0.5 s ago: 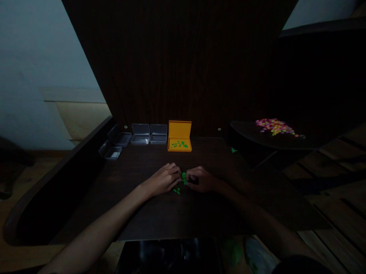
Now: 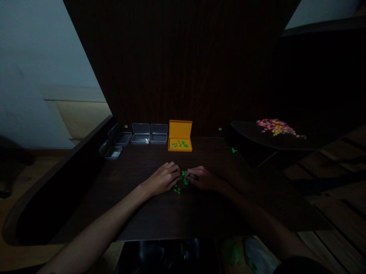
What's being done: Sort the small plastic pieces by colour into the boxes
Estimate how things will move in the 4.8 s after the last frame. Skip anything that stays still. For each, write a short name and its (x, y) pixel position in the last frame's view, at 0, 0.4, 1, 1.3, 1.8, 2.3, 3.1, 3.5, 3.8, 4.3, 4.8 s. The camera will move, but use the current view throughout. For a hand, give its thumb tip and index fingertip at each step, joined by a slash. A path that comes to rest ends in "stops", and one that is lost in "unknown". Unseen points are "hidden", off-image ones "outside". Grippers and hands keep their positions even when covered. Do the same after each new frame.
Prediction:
left hand: (180, 178)/(179, 179) (180, 182)/(180, 183) (181, 181)/(181, 184) (181, 180)/(183, 183) (172, 189)/(177, 190) (177, 188)/(180, 190) (180, 186)/(181, 190) (176, 185)/(178, 190) (181, 187)/(183, 189) (185, 191)/(185, 193) (179, 189)/(185, 190)
right hand: (188, 179)/(187, 181) (190, 179)/(190, 182) (189, 180)/(188, 182) (190, 180)/(188, 182) (191, 183)/(189, 182) (193, 184)/(191, 184) (193, 179)/(192, 178) (196, 186)/(193, 185) (194, 183)/(192, 183) stops

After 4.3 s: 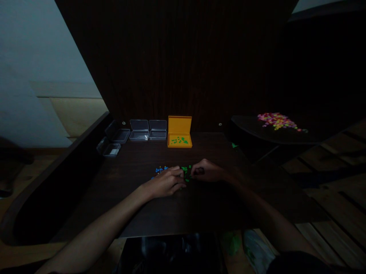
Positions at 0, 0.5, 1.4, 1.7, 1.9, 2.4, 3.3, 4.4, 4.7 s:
left hand: (185, 187)/(185, 189) (180, 185)/(185, 186) (177, 189)/(180, 189) (177, 186)/(182, 188) (175, 183)/(181, 183) (178, 192)/(179, 185) (182, 187)/(180, 181) (180, 182)/(178, 177) (179, 182)/(182, 173)
right hand: (194, 178)/(192, 179) (195, 178)/(192, 179) (190, 183)/(187, 181) (189, 185)/(184, 184) (189, 185)/(184, 182) (188, 186)/(185, 184) (191, 179)/(185, 178) stops

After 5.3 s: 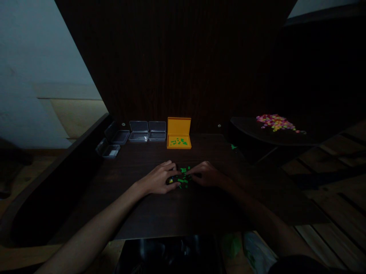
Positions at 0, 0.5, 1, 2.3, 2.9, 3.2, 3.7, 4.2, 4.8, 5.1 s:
right hand: (192, 177)/(185, 176) (192, 177)/(185, 175) (193, 174)/(184, 171) (191, 174)/(183, 170) (191, 174)/(182, 169) (191, 174)/(183, 170) (191, 173)/(182, 169) (191, 172)/(183, 170) stops

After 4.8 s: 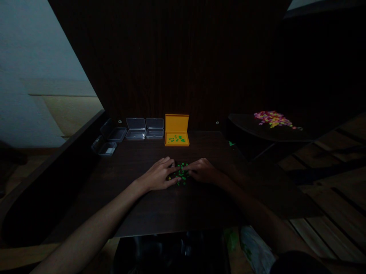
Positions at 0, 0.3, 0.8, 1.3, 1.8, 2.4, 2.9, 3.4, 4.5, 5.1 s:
left hand: (180, 180)/(182, 170) (180, 180)/(182, 170) (180, 180)/(182, 170) (180, 179)/(182, 170) (181, 181)/(184, 171) (182, 182)/(186, 167) (181, 183)/(185, 160) (181, 181)/(184, 159) (172, 185)/(177, 177) (171, 183)/(175, 175)
right hand: (190, 172)/(181, 171) (190, 172)/(181, 170) (189, 172)/(180, 170) (188, 171)/(179, 168) (189, 168)/(182, 164) (189, 165)/(183, 163) (189, 164)/(183, 162) (188, 165)/(184, 162) (188, 167)/(180, 165) (183, 175)/(180, 173)

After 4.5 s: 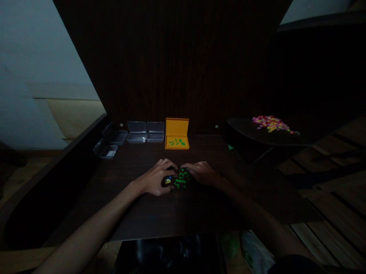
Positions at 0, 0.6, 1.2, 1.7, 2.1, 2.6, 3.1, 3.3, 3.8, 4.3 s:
small green plastic piece: hidden hidden hidden (183, 167) (184, 141) (185, 141) hidden hidden hidden hidden
small green plastic piece: hidden hidden hidden hidden hidden hidden hidden hidden (186, 178) (187, 162)
left hand: (172, 188)/(177, 180) (172, 186)/(175, 178) (172, 185)/(176, 180) (174, 187)/(177, 176) (175, 188)/(178, 173) (175, 186)/(178, 172) (175, 184)/(179, 174) (176, 187)/(179, 181) (177, 185)/(179, 183) (178, 184)/(179, 185)
right hand: (188, 170)/(180, 168) (183, 178)/(180, 176) (181, 184)/(178, 181) (185, 168)/(185, 168) (187, 142)/(186, 142) (186, 141)/(185, 140) (185, 161)/(184, 161) (186, 180)/(186, 178) (187, 183)/(186, 182) (188, 163)/(188, 163)

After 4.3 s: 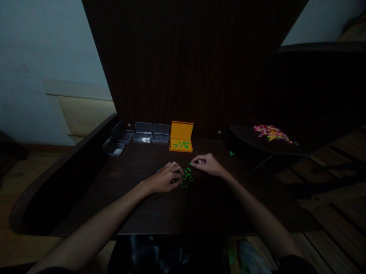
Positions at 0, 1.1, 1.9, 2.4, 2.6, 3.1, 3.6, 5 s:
small green plastic piece: (190, 164) (185, 147) hidden hidden hidden hidden hidden hidden
left hand: (181, 184)/(182, 185) (182, 183)/(182, 182) (182, 183)/(187, 169) (169, 169)/(177, 158) (163, 165)/(174, 158) (162, 164)/(170, 159) (162, 164)/(170, 160) (166, 165)/(175, 164)
right hand: (191, 165)/(191, 165) (186, 151)/(184, 151) (189, 174)/(186, 167) (191, 170)/(185, 168) (191, 171)/(186, 169) stops

